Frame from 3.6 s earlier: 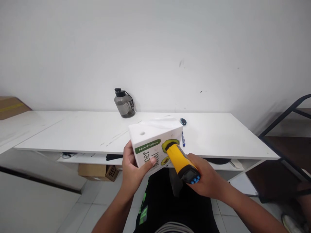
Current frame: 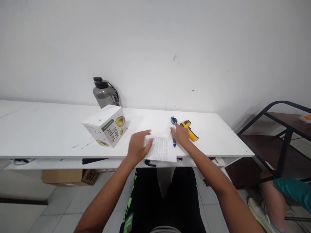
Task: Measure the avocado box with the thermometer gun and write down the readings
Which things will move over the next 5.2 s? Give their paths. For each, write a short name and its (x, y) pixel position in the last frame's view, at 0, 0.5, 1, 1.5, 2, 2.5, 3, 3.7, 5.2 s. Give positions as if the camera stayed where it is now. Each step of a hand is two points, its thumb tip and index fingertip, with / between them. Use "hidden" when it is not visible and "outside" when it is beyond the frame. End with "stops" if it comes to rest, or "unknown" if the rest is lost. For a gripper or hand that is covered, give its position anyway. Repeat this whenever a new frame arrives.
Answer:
blue pen: (174, 138) (172, 127) (181, 139) (181, 138) stops
left hand: (150, 139)/(149, 131) (169, 129)/(168, 128) stops
right hand: (172, 128)/(175, 124) (175, 130)/(175, 126) (171, 137)/(169, 135) (171, 139)/(171, 141) (171, 139)/(171, 141) (171, 140)/(172, 141) (171, 139)/(172, 140) stops

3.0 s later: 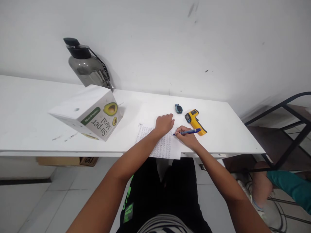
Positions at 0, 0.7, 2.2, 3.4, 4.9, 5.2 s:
blue pen: (188, 132) (188, 132) (189, 131) (180, 131) (171, 134) (171, 134)
right hand: (176, 133)/(176, 135) (176, 133)/(177, 134) (177, 130)/(178, 133) (181, 127)/(179, 120) (191, 123)/(197, 118) (191, 122)/(197, 119)

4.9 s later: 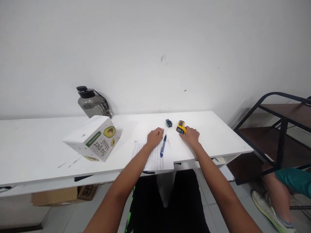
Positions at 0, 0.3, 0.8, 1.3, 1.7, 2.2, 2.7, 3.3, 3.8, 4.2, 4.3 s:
white avocado box: (94, 138) (94, 138) (94, 138) (95, 144) (133, 179) (142, 176) (144, 174) (82, 151) (91, 146) stops
yellow thermometer gun: (182, 128) (179, 129) (181, 131) (179, 133) (164, 188) (171, 190) (172, 185) (188, 134) (182, 129) stops
left hand: (162, 130)/(163, 133) (161, 131)/(162, 131) (147, 144)/(143, 134) (99, 148)/(83, 150) (126, 189)/(115, 171) (141, 191)/(126, 174) (141, 188)/(128, 173) (98, 157)/(72, 161) (108, 155)/(80, 161) (107, 158)/(79, 160) (107, 158)/(78, 160)
right hand: (180, 134)/(185, 129) (179, 133)/(185, 130) (180, 134)/(187, 130) (177, 136)/(181, 132) (173, 200)/(166, 183) (180, 204)/(172, 183) (183, 196)/(173, 187) (182, 140)/(184, 135) (180, 139)/(181, 132) stops

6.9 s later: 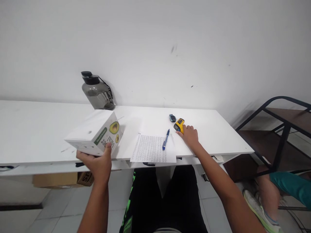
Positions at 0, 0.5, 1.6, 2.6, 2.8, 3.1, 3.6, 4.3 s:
white avocado box: (96, 133) (102, 122) stops
blue pen: (166, 140) (165, 141) (180, 142) (180, 139) stops
left hand: (111, 144)/(84, 144) (113, 134)/(88, 132) (177, 134)/(173, 121) (175, 134)/(174, 126) stops
right hand: (177, 131)/(184, 127) (171, 133)/(167, 131) (176, 137)/(177, 140) (170, 137)/(171, 142) (170, 137)/(172, 143) stops

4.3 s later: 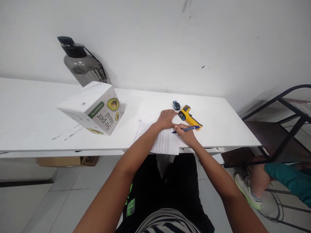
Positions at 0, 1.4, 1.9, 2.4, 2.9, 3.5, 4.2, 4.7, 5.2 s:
white avocado box: (92, 109) (92, 109) (92, 109) (92, 109) (92, 109) (92, 109) (106, 104) (171, 93) (170, 93)
yellow thermometer gun: (188, 116) (188, 116) (188, 116) (188, 116) (188, 116) (188, 116) (185, 114) (197, 107) (181, 115)
blue pen: (186, 129) (196, 126) (191, 127) (177, 115) (175, 116) (161, 125) stops
sheet of paper with writing: (160, 140) (160, 140) (160, 139) (157, 131) stops
left hand: (177, 125)/(178, 114) (177, 127)/(177, 118) (179, 127)/(178, 116) (169, 120)/(166, 107) (168, 117)/(165, 106) (163, 99)/(164, 93) (115, 110)/(82, 104) (167, 92)/(157, 84) (165, 98)/(156, 84)
right hand: (176, 126)/(178, 133) (197, 118)/(182, 118) (185, 117)/(182, 117) (170, 109)/(168, 108) (170, 111)/(169, 106) (171, 115)/(163, 112) (181, 119)/(187, 116) (190, 114)/(193, 111) (178, 123)/(179, 120)

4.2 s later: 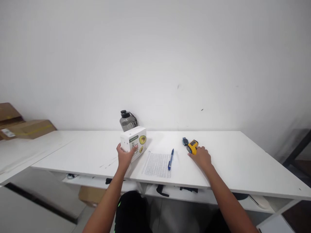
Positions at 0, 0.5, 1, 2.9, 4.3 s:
white avocado box: (134, 142) (174, 131) (173, 132) (156, 128) (156, 128)
yellow thermometer gun: (193, 148) (198, 141) (185, 148) (199, 140) (202, 139)
left hand: (138, 146)/(122, 142) (170, 131)/(165, 126) (170, 136)/(164, 126) (161, 134)/(149, 133) (162, 135)/(149, 134)
right hand: (190, 153)/(197, 150) (192, 147)/(196, 144) (183, 156)/(184, 153) (193, 147)/(198, 142) (198, 147)/(207, 140)

